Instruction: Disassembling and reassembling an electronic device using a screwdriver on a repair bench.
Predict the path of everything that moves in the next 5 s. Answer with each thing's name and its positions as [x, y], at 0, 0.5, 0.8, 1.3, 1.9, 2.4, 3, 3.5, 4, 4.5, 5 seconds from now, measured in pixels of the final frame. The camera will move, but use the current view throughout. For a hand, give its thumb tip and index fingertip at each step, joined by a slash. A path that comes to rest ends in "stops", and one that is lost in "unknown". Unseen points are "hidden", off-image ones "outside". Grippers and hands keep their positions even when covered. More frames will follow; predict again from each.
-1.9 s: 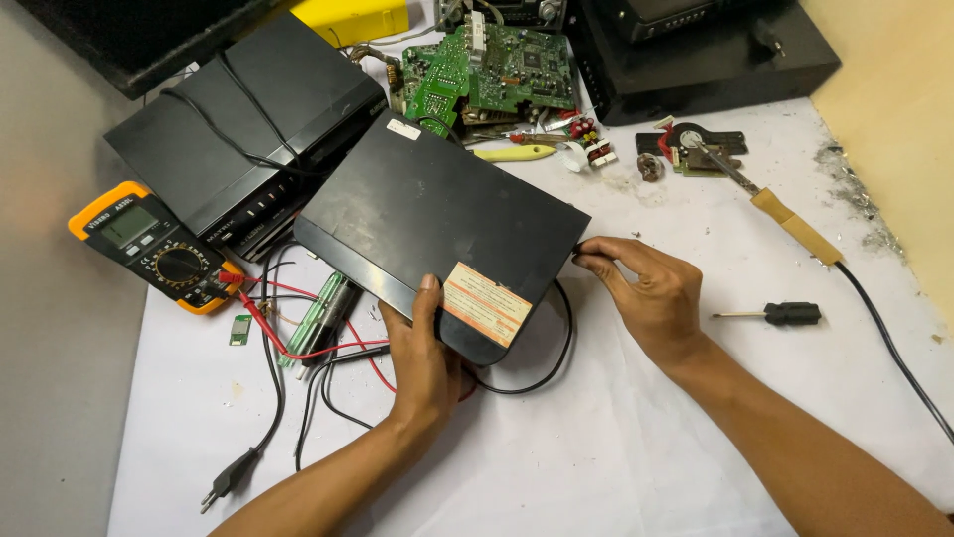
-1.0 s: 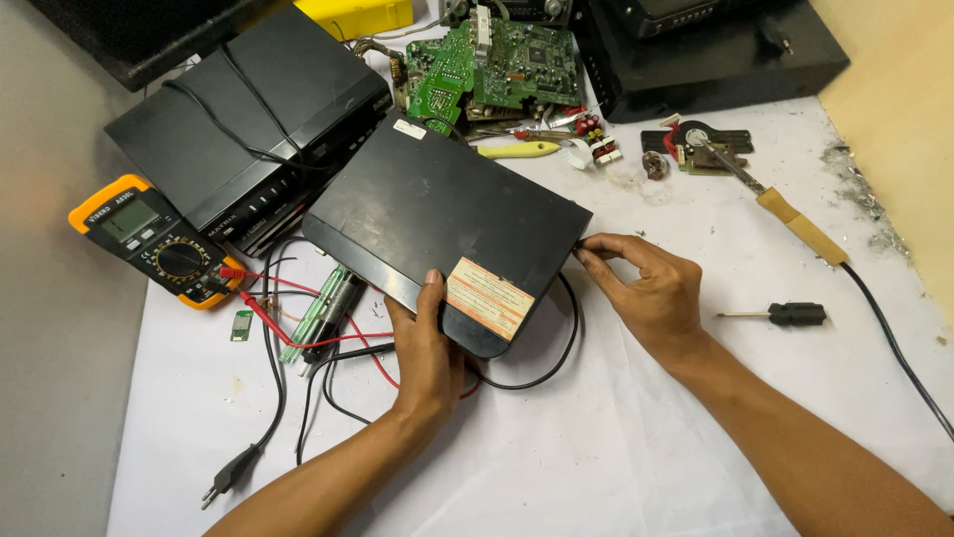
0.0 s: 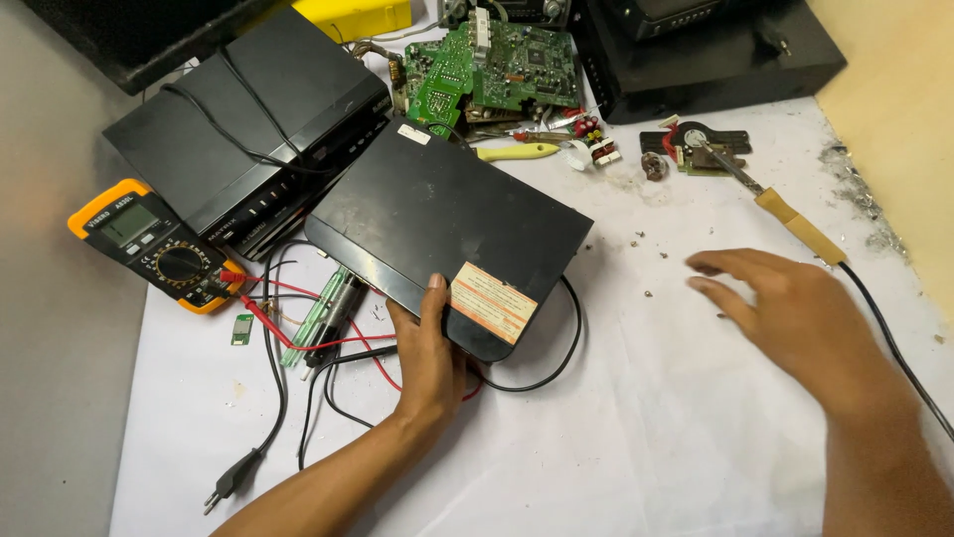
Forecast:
short black-handled screwdriver: [775, 311] [771, 307] [667, 308] [626, 291] [621, 288] [626, 282] [634, 277] stops
right hand: [697, 285]/[693, 267] [781, 318]/[763, 298] [672, 325]/[655, 297] [629, 298]/[615, 276] [620, 295]/[610, 267] [620, 286]/[620, 244] [629, 270]/[633, 252] [625, 263]/[615, 270] [624, 255]/[617, 270] [635, 251]/[616, 278] [628, 254]/[610, 284]

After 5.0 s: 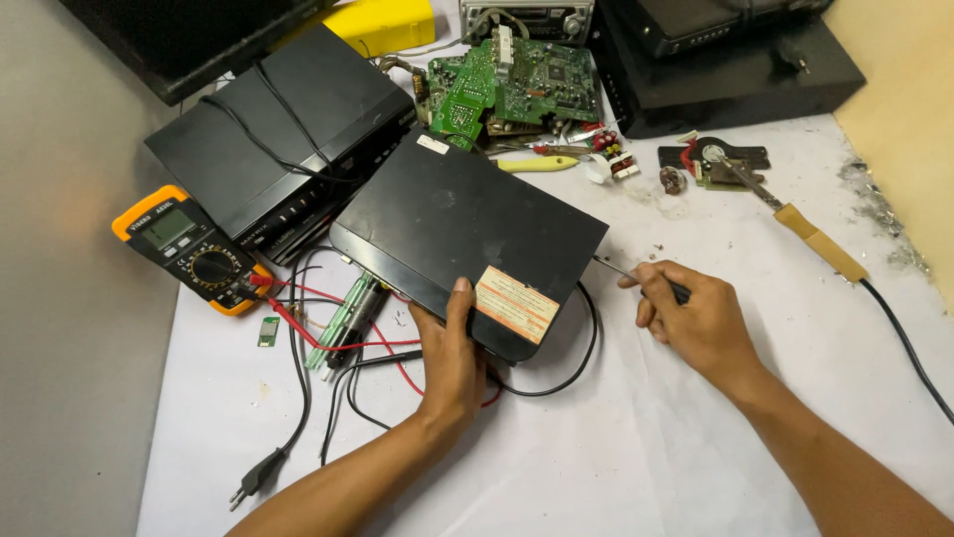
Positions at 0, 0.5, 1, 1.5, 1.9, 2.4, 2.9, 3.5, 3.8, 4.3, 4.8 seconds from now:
short black-handled screwdriver: [648, 283] [640, 281] [647, 286] [736, 268] [686, 296] [616, 341] [591, 348] [592, 344] [589, 354] [587, 358] [642, 332]
right hand: [646, 265]/[628, 294] [639, 281]/[638, 267] [631, 293]/[627, 282] [717, 268]/[711, 273] [664, 308]/[672, 298] [582, 347]/[578, 336] [565, 337]/[559, 334] [565, 328]/[564, 324] [562, 331]/[566, 328] [558, 335]/[568, 335] [632, 342]/[616, 315]

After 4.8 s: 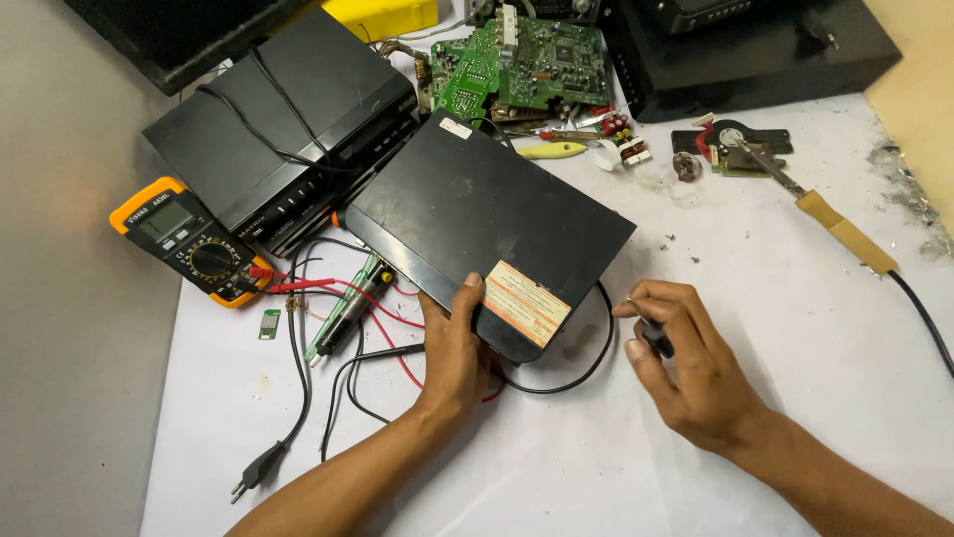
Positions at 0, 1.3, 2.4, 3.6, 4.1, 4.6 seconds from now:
short black-handled screwdriver: [650, 330] [620, 364] [622, 368] [620, 363] [625, 349] [624, 362]
right hand: [638, 341]/[623, 311] [613, 362]/[581, 329] [613, 363]/[586, 336] [604, 364]/[588, 333] [608, 355]/[602, 330] [610, 366]/[615, 351]

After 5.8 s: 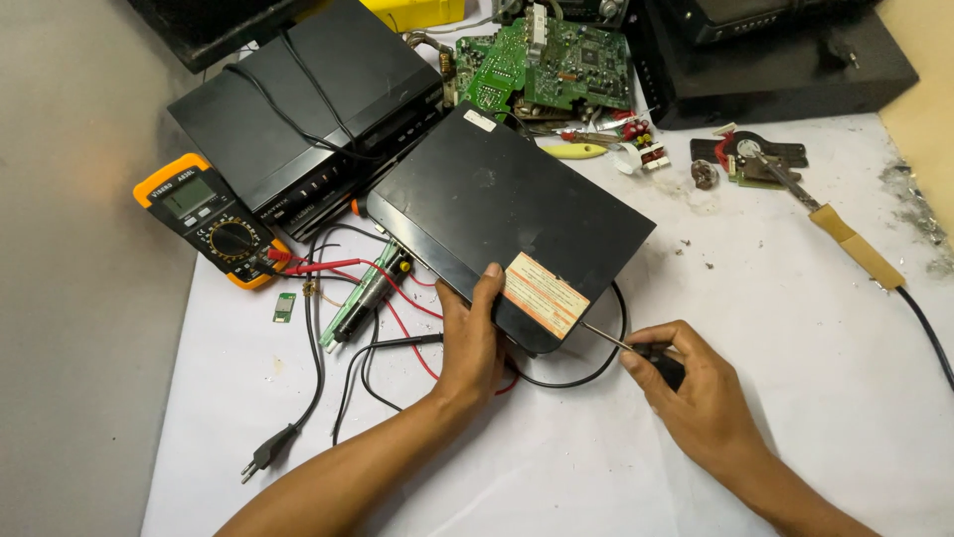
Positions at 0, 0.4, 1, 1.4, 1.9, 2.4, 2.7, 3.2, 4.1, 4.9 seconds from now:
black set-top box with orange label: [510, 225] [509, 225] [509, 226] [506, 225] [541, 230] [541, 313] [516, 346] [520, 253] [476, 266] [462, 280]
short black-handled screwdriver: [641, 355] [637, 364] [631, 361] [632, 353] [761, 357] [721, 239] [672, 299] [675, 284] [728, 262] [738, 253]
left hand: [491, 266]/[473, 253] [492, 267]/[474, 256] [493, 266]/[473, 255] [490, 266]/[470, 252] [497, 273]/[484, 241] [476, 291]/[511, 242] [496, 235]/[500, 248] [521, 429]/[539, 403] [450, 310]/[455, 287] [415, 308]/[431, 294]
right hand: [626, 354]/[629, 347] [621, 369]/[630, 350] [615, 368]/[629, 353] [619, 352]/[593, 358] [750, 350]/[732, 358] [715, 221]/[661, 207] [640, 316]/[630, 323] [639, 283]/[642, 302] [680, 269]/[681, 247] [712, 259]/[703, 258]

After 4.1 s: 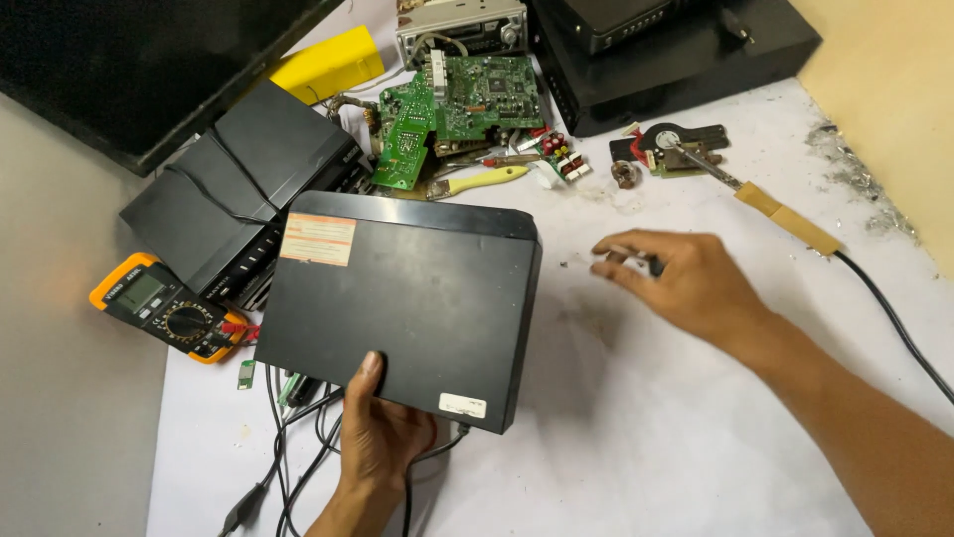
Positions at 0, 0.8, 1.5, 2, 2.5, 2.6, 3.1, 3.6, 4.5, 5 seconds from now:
black set-top box with orange label: [402, 307] [389, 323] [414, 330] [433, 337] [437, 338] [437, 338] [427, 334] [398, 323] [416, 332] [399, 324]
short black-handled screwdriver: [641, 261] [661, 248] [655, 275] [624, 320] [625, 312] [625, 312] [617, 319] [677, 262] [638, 300] [674, 241]
left hand: [376, 355]/[391, 329] [340, 359]/[364, 341] [369, 363]/[402, 364] [385, 367]/[411, 379] [388, 369]/[417, 377] [389, 369]/[414, 382] [388, 371]/[413, 363] [359, 358]/[383, 351] [373, 365]/[400, 369] [355, 359]/[380, 344]
right hand: [595, 276]/[598, 254] [636, 258]/[633, 258] [596, 292]/[594, 288] [567, 333]/[562, 322] [571, 327]/[571, 320] [570, 328]/[574, 319] [565, 324]/[561, 314] [620, 262]/[621, 261] [587, 313]/[583, 301] [657, 251]/[660, 249]

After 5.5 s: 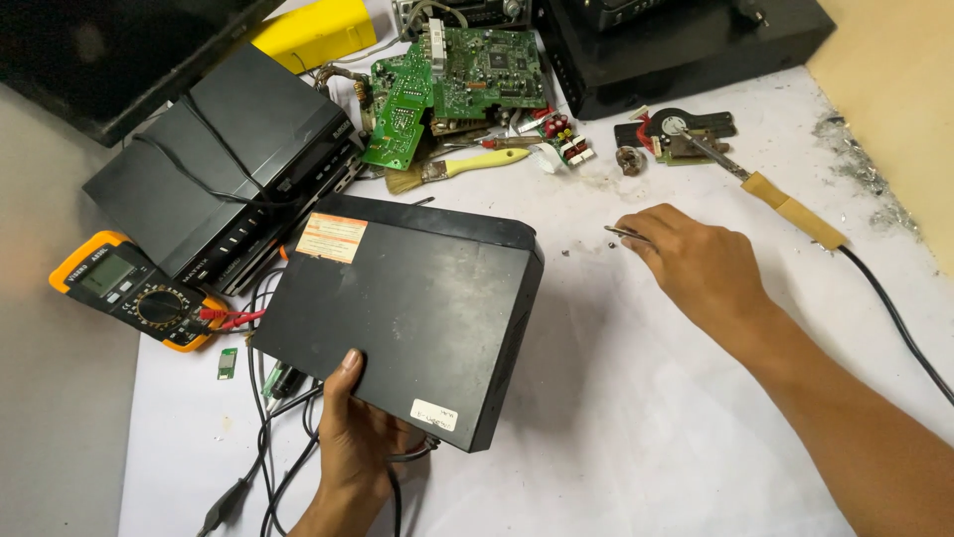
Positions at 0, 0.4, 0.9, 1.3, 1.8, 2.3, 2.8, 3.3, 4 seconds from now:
black set-top box with orange label: [401, 318] [405, 317] [423, 327] [423, 327] [423, 326] [416, 322] stops
short black-handled screwdriver: [635, 236] [636, 236] [626, 310] [618, 324] [618, 308] [609, 320] [606, 318] [605, 316] [585, 315]
left hand: [357, 353]/[384, 356] [362, 354]/[391, 364] [376, 363]/[397, 407] [379, 362]/[399, 399] [385, 364]/[401, 389] [383, 364]/[407, 360] [386, 365]/[405, 360] [390, 367]/[405, 375] [391, 368]/[418, 357]
right hand: [627, 240]/[627, 225] [618, 237]/[621, 226] [573, 311]/[574, 297] [567, 323]/[569, 311] [567, 319]/[570, 308] [563, 310]/[567, 300] [559, 308]/[562, 296] [561, 309]/[566, 299] [556, 298]/[564, 294]

